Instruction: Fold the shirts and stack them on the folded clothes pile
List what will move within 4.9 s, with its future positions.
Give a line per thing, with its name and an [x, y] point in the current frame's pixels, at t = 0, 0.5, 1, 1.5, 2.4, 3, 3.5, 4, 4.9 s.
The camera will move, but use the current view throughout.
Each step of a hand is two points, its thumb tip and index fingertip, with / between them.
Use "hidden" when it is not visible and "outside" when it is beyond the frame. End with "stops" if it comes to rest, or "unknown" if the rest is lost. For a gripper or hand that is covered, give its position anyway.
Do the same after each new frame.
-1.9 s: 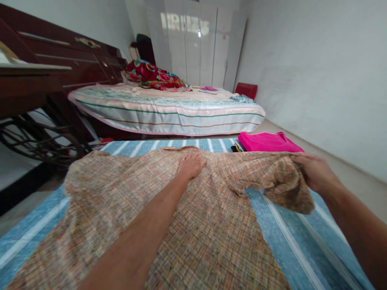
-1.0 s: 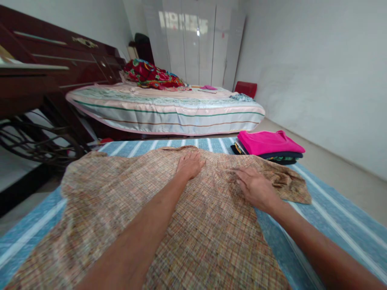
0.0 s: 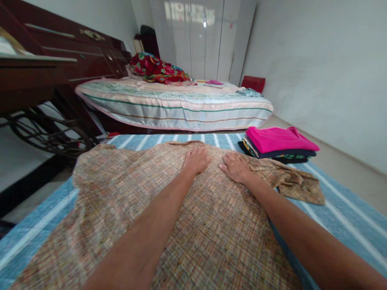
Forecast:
brown plaid shirt: [181, 221] [181, 221] [180, 221] [185, 231] [159, 284] [159, 284] [159, 284] [171, 230] [177, 218]
left hand: [210, 157]/[207, 150] [210, 157]/[208, 150] [210, 156]/[207, 149] [209, 158]/[207, 154] [220, 238]/[214, 208] [231, 253]/[219, 218] [233, 238]/[225, 211] [238, 174]/[234, 174] [237, 156]/[235, 164]
right hand: [221, 165]/[223, 160] [213, 160]/[215, 158] [216, 158]/[217, 154] [242, 193]/[241, 176] outside/[262, 256] outside outside [309, 237]/[300, 213] [265, 157]/[250, 155]

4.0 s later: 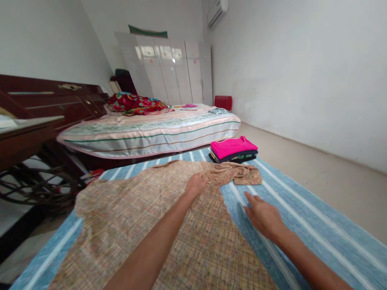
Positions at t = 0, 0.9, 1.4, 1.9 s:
brown plaid shirt: [160, 230] [163, 220] stops
left hand: [206, 180]/[205, 180] [205, 167]/[206, 173] [207, 169]/[206, 174] unknown
right hand: [248, 208]/[245, 195] [219, 164]/[213, 164] [211, 168]/[211, 166] [209, 173]/[204, 169]

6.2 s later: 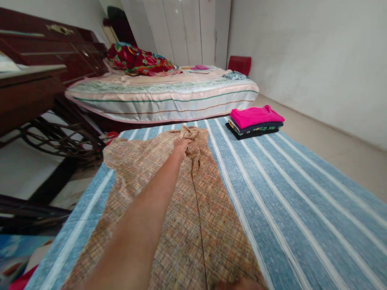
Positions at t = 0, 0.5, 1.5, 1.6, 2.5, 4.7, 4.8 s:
brown plaid shirt: [172, 201] [172, 202] [161, 224] [161, 224] [161, 224] [171, 207] [170, 208]

